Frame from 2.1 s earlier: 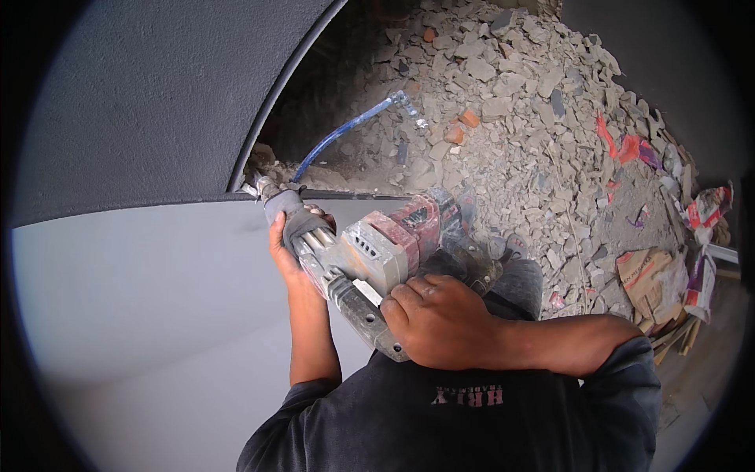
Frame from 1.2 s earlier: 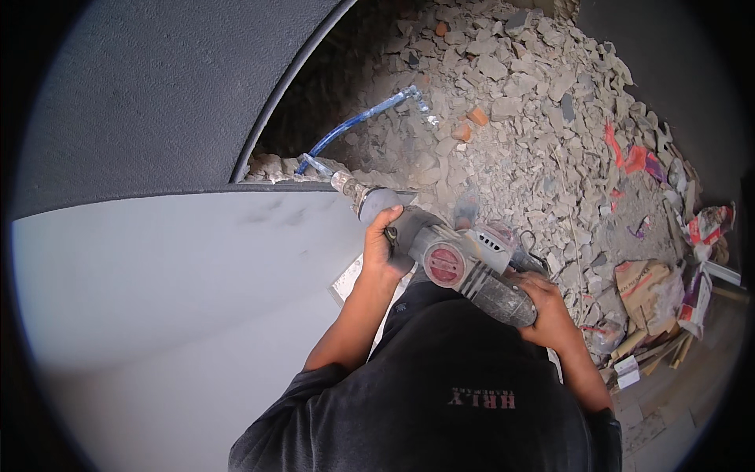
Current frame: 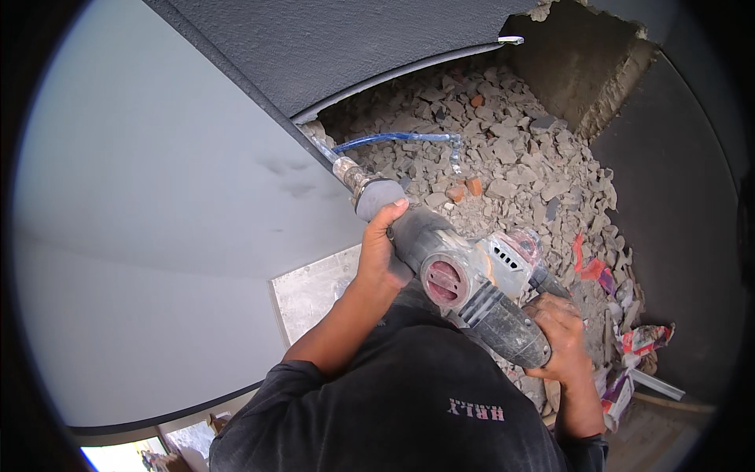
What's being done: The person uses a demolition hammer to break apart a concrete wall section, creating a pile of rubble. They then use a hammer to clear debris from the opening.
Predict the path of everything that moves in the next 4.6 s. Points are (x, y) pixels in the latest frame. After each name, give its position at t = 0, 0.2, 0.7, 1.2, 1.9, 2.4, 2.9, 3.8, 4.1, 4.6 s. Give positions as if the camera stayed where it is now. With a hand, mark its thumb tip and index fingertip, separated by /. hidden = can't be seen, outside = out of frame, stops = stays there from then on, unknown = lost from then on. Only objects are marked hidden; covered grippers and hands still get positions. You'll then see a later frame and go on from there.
grey and red demolition hammer: (448, 274) (440, 265) (402, 222) (456, 289) (432, 293) (441, 270) (438, 243) (443, 320) (426, 340) (389, 381)
left hand: (399, 203)/(417, 204) (389, 195)/(408, 197) (351, 168)/(368, 173) (433, 231)/(439, 236) (404, 231)/(416, 235) (400, 208)/(417, 211) (376, 188)/(414, 185) (413, 286)/(424, 291) (390, 316)/(406, 314) (361, 373)/(371, 370)
right hand: (514, 354)/(524, 319) (504, 345)/(520, 312) (457, 294)/(459, 272) (503, 368)/(509, 331) (482, 365)/(481, 331) (506, 357)/(509, 315) (529, 339)/(529, 284) (500, 364)/(498, 339) (488, 367)/(475, 345) (439, 373)/(424, 361)

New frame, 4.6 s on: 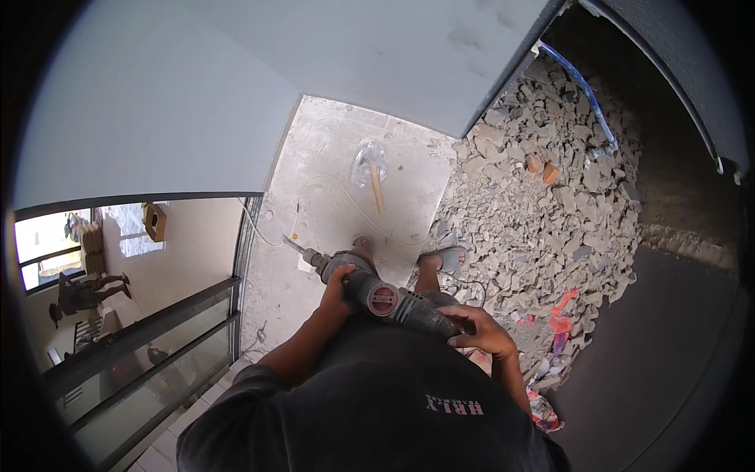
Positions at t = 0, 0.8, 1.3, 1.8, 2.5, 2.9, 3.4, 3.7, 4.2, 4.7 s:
grey and red demolition hammer: (383, 300) (348, 339) (345, 339) (356, 340) (346, 321) (360, 303) (379, 295) (377, 292) (373, 286) (392, 292)
wooden-handled hammer: (376, 186) (376, 186) (374, 184) (375, 186) (372, 187) (458, 199) (588, 159) (601, 152) (615, 200) (588, 129)
clear plastic bag: (369, 163) (369, 163) (369, 163) (378, 170) (381, 148) (448, 193) (531, 125) (530, 116) (454, 184) (454, 184)
left hand: (353, 266)/(362, 267) (315, 334)/(327, 332) (318, 340)/(329, 336) (328, 342)/(341, 339) (315, 323)/(325, 320) (323, 311)/(332, 305) (339, 304)/(349, 296) (339, 305)/(348, 297) (341, 305)/(349, 295) (355, 309)/(363, 300)
right hand: (451, 335)/(443, 311) (407, 214)/(406, 206) (396, 207)/(397, 200) (391, 196)/(399, 191) (412, 209)/(414, 208) (486, 228)/(500, 219) (586, 183)/(596, 177) (601, 182)/(611, 172) (599, 226)/(607, 220) (595, 132)/(606, 119)

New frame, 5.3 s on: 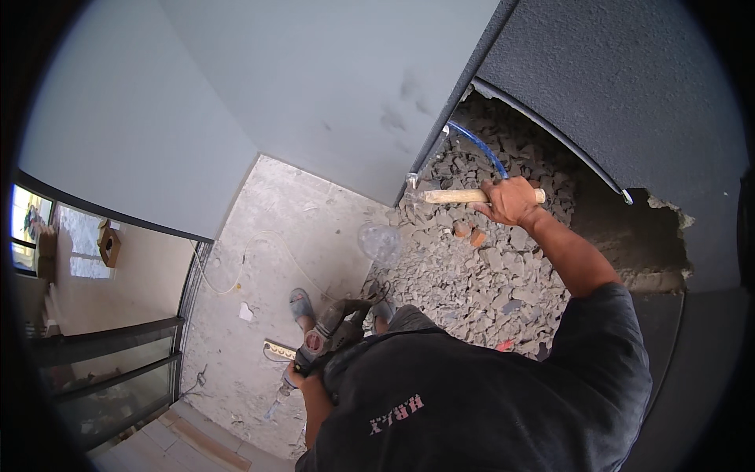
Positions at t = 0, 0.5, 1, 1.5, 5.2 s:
grey and red demolition hammer: (316, 341) (318, 339) (314, 344) (324, 356) (305, 344)
wooden-handled hammer: (460, 196) (469, 181) (462, 214) (443, 190) (476, 133)
left hand: (289, 360)/(296, 351) (290, 357)/(296, 349) (287, 362)/(292, 353) (296, 372)/(301, 362) (272, 346)/(281, 349)
right hand: (477, 203)/(496, 193) (481, 187)/(501, 178) (476, 220)/(482, 214) (456, 209)/(457, 199) (479, 146)/(471, 173)

